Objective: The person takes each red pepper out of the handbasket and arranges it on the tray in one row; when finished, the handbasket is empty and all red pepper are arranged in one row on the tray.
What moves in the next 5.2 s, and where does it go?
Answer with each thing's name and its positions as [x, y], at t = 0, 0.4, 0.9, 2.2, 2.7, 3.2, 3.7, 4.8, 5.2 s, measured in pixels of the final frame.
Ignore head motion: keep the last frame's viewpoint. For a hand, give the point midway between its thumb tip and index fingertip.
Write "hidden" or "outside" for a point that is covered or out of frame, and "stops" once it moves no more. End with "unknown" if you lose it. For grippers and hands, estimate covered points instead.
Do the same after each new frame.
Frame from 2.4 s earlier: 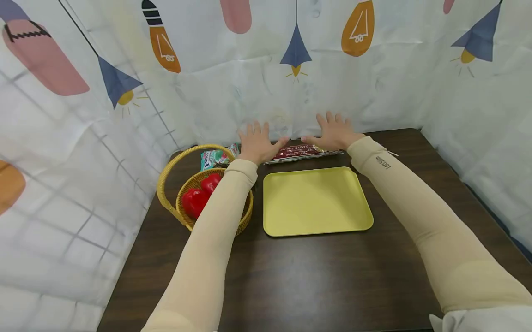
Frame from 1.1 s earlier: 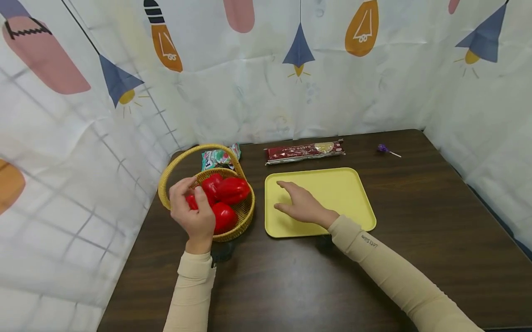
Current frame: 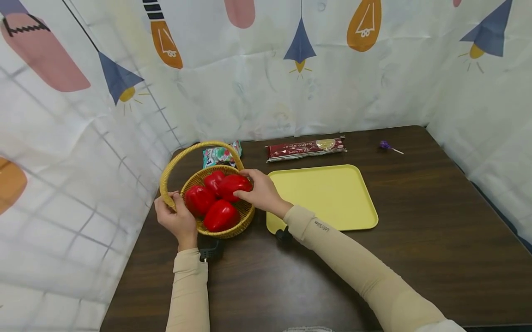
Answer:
red bell pepper: [234, 187] [233, 187] [231, 187] [257, 184] [269, 184] [285, 177] [286, 179] [285, 183] [278, 184]
right hand: [228, 182] [224, 187] [222, 186] [250, 182] [261, 182] [279, 177] [282, 178] [276, 181] [269, 183]

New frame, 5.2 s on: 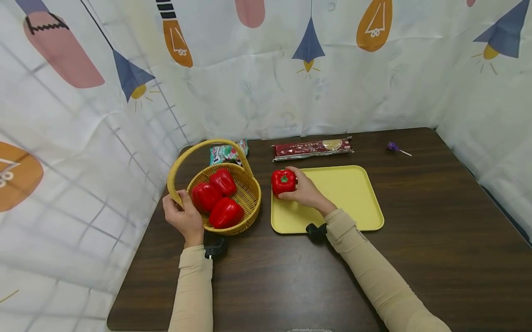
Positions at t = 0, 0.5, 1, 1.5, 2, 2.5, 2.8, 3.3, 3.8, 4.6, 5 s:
red bell pepper: [226, 213] [226, 213] [226, 213] [226, 213] [226, 213] [225, 212] [223, 212] [224, 212] [223, 209] [248, 193] [273, 183]
right hand: [275, 182] [273, 182] [275, 182] [266, 171] [224, 196] [216, 204] [215, 208] [217, 212] [215, 206] [244, 187] [266, 176]

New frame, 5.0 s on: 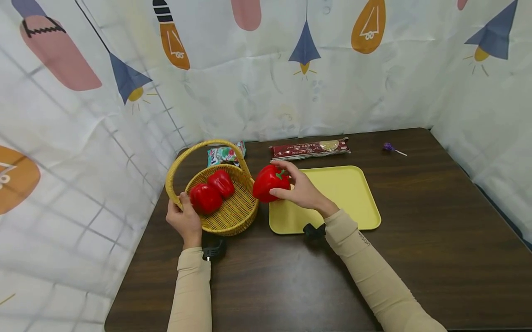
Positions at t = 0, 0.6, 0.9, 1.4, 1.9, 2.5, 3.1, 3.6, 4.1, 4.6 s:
red bell pepper: [271, 184] [297, 169] [307, 167] [308, 173] [308, 180] [305, 183] stops
right hand: [264, 176] [292, 162] [298, 159] [300, 166] [299, 174] [297, 180] [296, 179] [302, 159] [264, 173] [213, 201]

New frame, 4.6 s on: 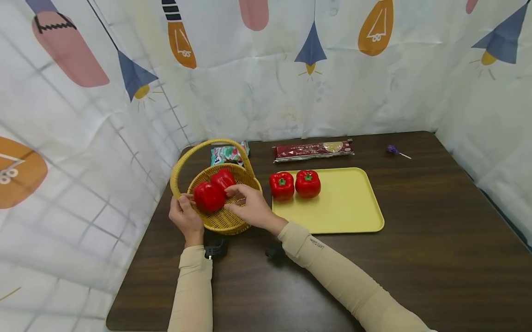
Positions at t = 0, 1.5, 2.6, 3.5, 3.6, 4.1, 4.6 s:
red bell pepper: [209, 196] [206, 197] [214, 193] [231, 190] [233, 189] [252, 189] [277, 184]
right hand: [216, 199] [197, 198] [205, 196] [225, 188] [228, 188] [245, 186] [269, 180]

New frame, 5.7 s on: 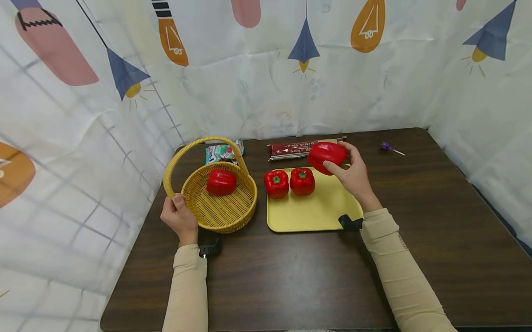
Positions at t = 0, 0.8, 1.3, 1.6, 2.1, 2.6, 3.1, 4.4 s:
red bell pepper: [327, 157] [339, 169] [337, 173] [337, 174] [339, 175] [338, 178] [335, 179] [329, 180]
right hand: [327, 152] [336, 160] [335, 166] [334, 168] [332, 166] [327, 171] [325, 171] [322, 173]

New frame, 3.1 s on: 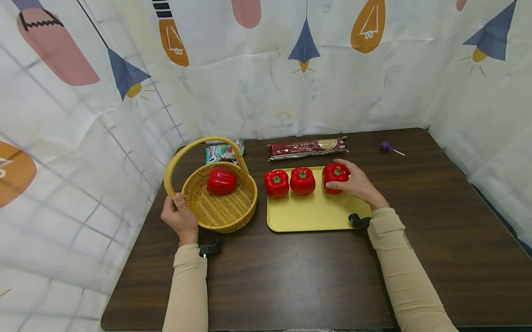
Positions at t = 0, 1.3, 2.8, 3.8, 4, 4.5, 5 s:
right hand: [325, 171] [322, 173] [222, 182] [208, 176] stops

